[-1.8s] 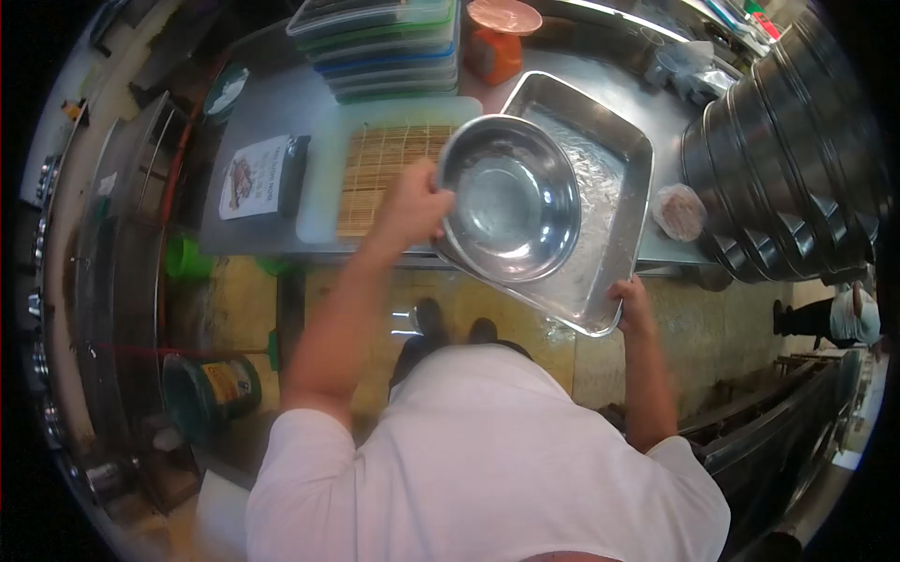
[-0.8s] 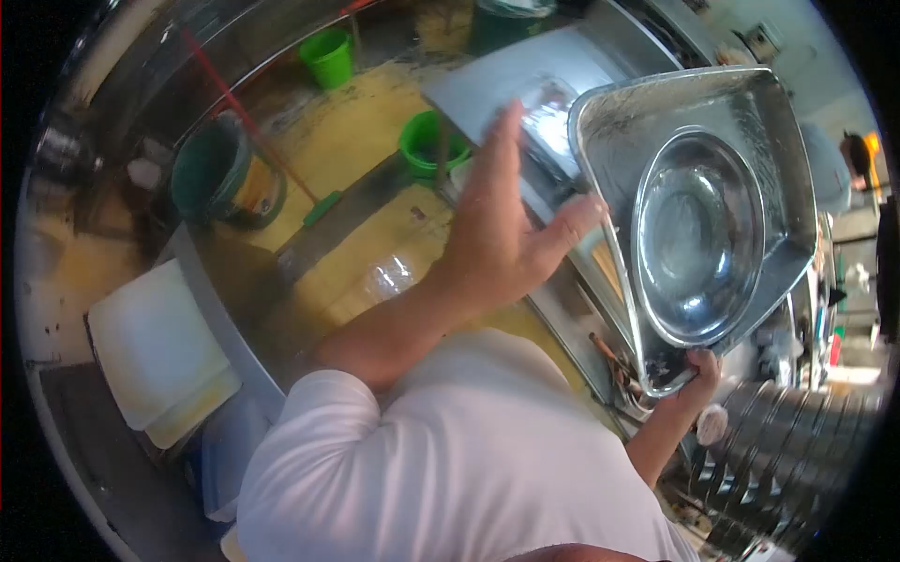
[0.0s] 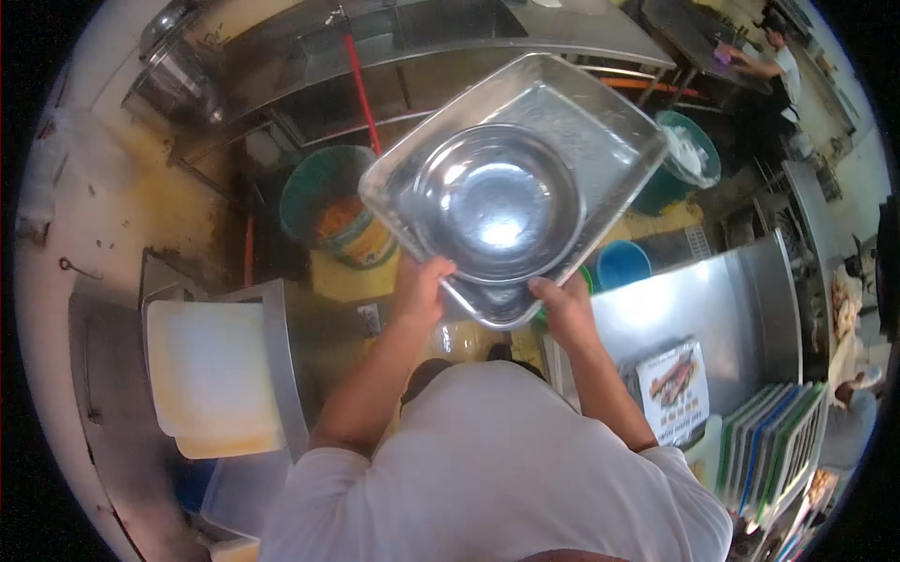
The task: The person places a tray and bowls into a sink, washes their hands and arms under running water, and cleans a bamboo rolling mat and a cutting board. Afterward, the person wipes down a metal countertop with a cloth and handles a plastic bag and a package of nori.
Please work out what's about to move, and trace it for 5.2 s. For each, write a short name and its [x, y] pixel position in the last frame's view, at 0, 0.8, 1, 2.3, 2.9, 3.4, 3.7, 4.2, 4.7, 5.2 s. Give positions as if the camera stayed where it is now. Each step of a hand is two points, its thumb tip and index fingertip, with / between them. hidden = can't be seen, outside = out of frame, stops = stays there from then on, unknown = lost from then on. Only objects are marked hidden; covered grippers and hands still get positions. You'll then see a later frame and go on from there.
rectangular metal tray: [515, 185] outside outside [445, 11] outside outside outside [449, 29] stops
round steel bowl: [498, 202] [410, 7] outside [462, 15] [452, 4] [456, 6] [460, 6] [467, 28] stops
small steel pot: hidden hidden hidden [427, 39] [425, 104] [450, 75] [461, 63] [491, 14] [526, 13] outside
left hand: [447, 263]/[438, 247] [377, 70]/[368, 65] [397, 23]/[396, 25] [418, 50]/[414, 50] [423, 32]/[419, 34] [418, 40]/[413, 41] [418, 35]/[414, 38] [413, 69]/[410, 70] [425, 65]/[421, 63] outside
right hand: [536, 283]/[540, 254] [518, 152]/[517, 157] [528, 106]/[526, 110] [474, 39]/[474, 44] [445, 112]/[443, 112] [461, 75]/[466, 78] [472, 63]/[473, 62] [510, 15]/[515, 11] [539, 20]/[540, 18] [463, 3]/[462, 9]

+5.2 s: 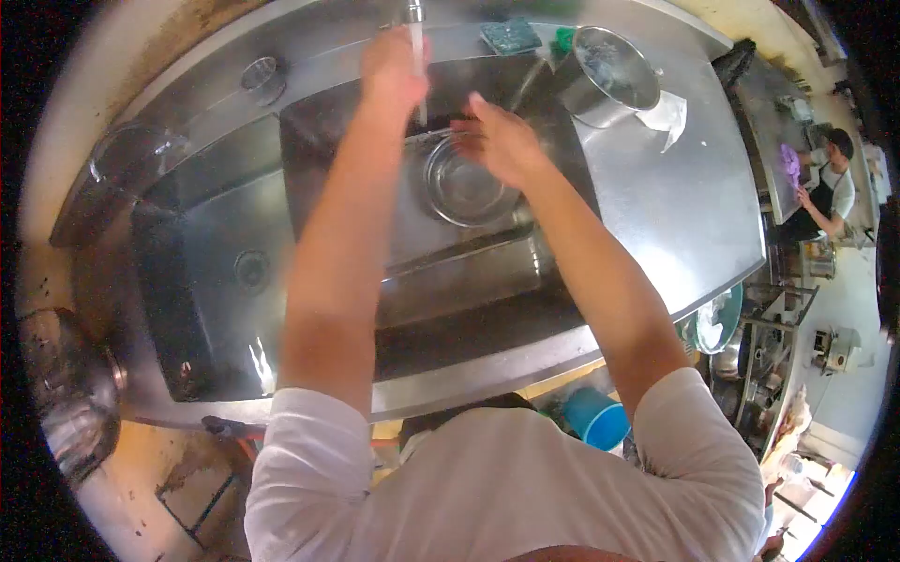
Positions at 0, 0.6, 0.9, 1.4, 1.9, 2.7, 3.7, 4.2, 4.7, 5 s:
left hand: [404, 28]/[410, 26] [406, 74]/[418, 63] [413, 100]/[422, 93] [425, 78]/[423, 78] [408, 49]/[434, 60] [497, 190]/[498, 165] [428, 83]/[438, 83] [449, 97]/[431, 97] [444, 134]/[442, 121] [449, 158]/[449, 149]
right hand: [478, 104]/[467, 112] [429, 80]/[424, 72] [412, 65]/[406, 76] [410, 98]/[404, 99] [431, 69]/[400, 84] [390, 128]/[399, 120] [422, 88]/[414, 85] [370, 236]/[352, 217] [337, 188]/[352, 189] [391, 136]/[402, 138]

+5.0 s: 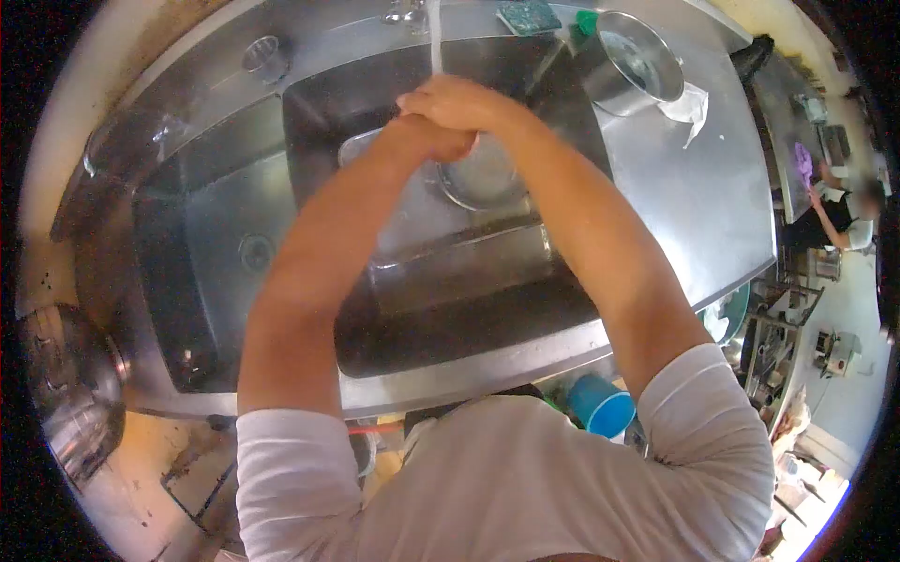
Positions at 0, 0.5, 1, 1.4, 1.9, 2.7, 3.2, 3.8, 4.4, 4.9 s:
left hand: [464, 138]/[464, 129] [447, 73]/[419, 73] [451, 75]/[465, 71] [440, 44]/[443, 69] [431, 40]/[444, 38] [411, 39]/[431, 34] [417, 61]/[438, 61] [437, 95]/[424, 72] [611, 266]/[615, 196] [520, 107]/[490, 122]
right hand: [402, 113]/[414, 116] [447, 67]/[427, 75] [450, 63]/[440, 70] [433, 71]/[429, 77] [454, 46]/[436, 52] [438, 84]/[436, 75] [416, 62]/[404, 74] [427, 72]/[415, 75] [398, 95]/[400, 94] [403, 137]/[399, 131]

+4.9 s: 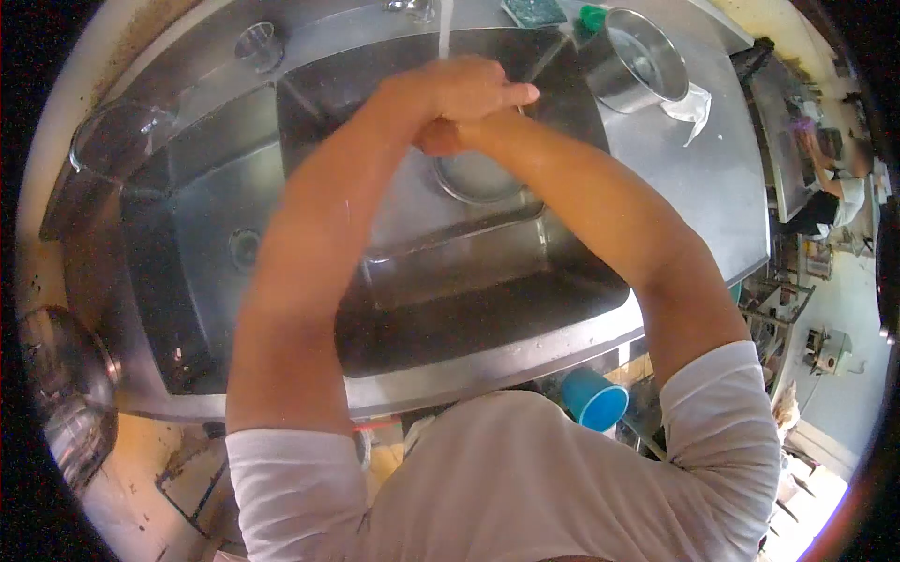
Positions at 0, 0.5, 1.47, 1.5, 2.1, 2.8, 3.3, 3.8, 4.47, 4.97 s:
left hand: [531, 98]/[497, 113] [394, 40]/[457, 41] [493, 124]/[538, 128] [503, 117]/[546, 122] [500, 134]/[517, 127] [438, 40]/[450, 53] [418, 39]/[432, 40] [470, 101]/[469, 97] [484, 81]/[488, 89] [446, 87]/[431, 72]
right hand: [403, 126]/[399, 120] [439, 20]/[424, 30] outside outside [422, 2]/[410, 17] [443, 19]/[433, 29] [403, 141]/[396, 113] [352, 185]/[369, 182] [452, 49]/[442, 73] [450, 70]/[432, 72]

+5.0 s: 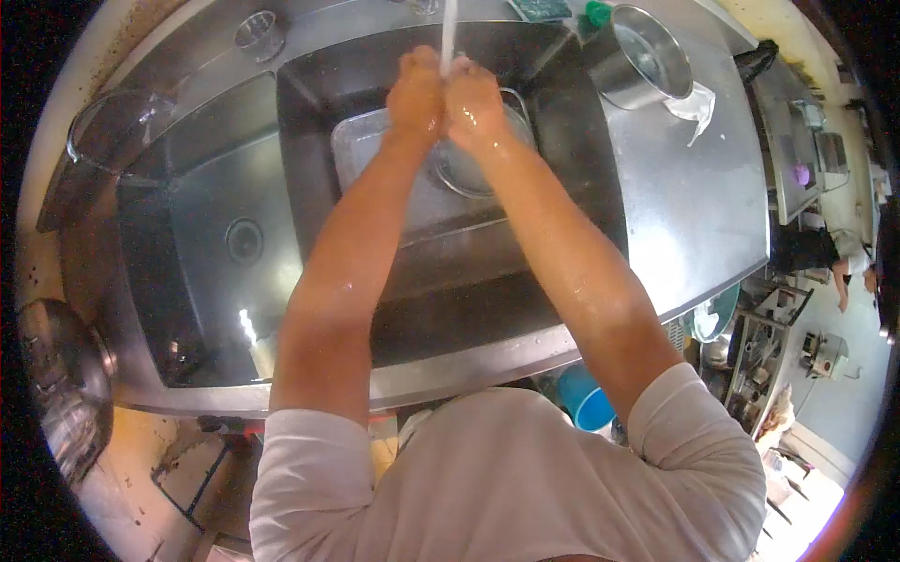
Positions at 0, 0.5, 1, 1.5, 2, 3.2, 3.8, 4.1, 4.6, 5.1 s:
left hand: [449, 77]/[434, 62] [457, 61]/[461, 66] [597, 216]/[598, 202] [410, 26]/outside [390, 62]/[410, 23] [589, 413]/[600, 403] [549, 532]/[560, 528] [536, 554]/[545, 549] outside outside
right hand: [455, 60]/[436, 62] [435, 82]/[424, 84] [436, 116]/[438, 114] [475, 124]/[477, 135] [613, 301]/[607, 290] [480, 506]/[473, 504] [428, 526]/[424, 522] [433, 546]/[430, 543] outside/[439, 561] outside

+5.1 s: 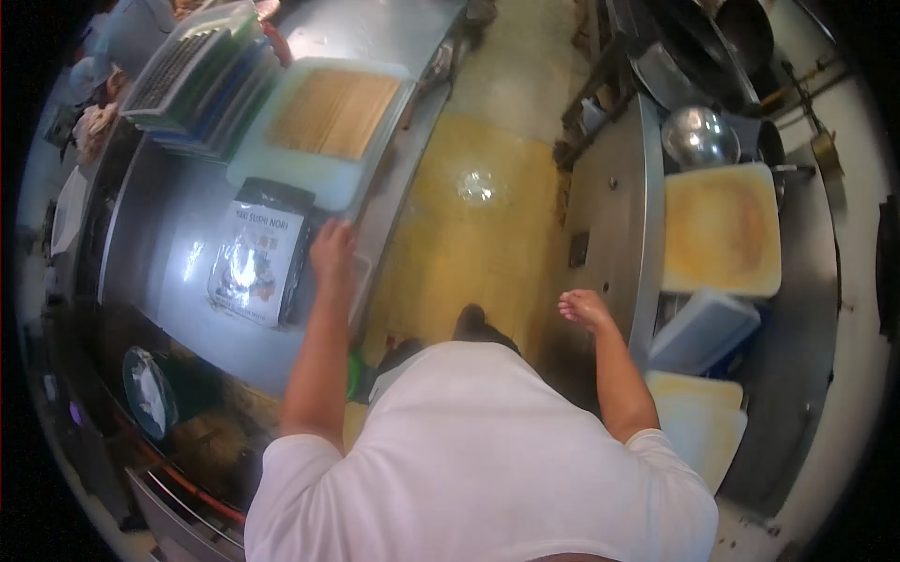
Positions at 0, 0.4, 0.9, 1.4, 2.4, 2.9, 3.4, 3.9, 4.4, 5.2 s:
white cutting board: [321, 129] [321, 129] [321, 129] [323, 134] [344, 107] [342, 94] [283, 246] [261, 284] [256, 293] [240, 302]
bamboo rolling mat: [333, 112] [333, 112] [333, 112] [332, 117] [359, 90] [364, 68] [290, 205] [252, 255] [244, 270] [228, 276]
left hand: [346, 222]/[336, 217] [340, 207]/[325, 210] [331, 201]/[325, 206] [324, 198]/[320, 217] [352, 156]/[346, 168] [365, 140]/[346, 154] [344, 346]/[321, 352] [321, 313]/[317, 326] [314, 295]/[314, 312] [303, 306]/[300, 326]
right hand: [564, 294]/[561, 299] [485, 135]/[484, 146] [402, 48]/[401, 58] [380, 59]/[383, 70] [391, 34]/[398, 48] [416, 11]/[411, 28] [324, 85]/[324, 103] [233, 171]/[241, 184] [213, 223]/[224, 232] [196, 218]/[207, 231]

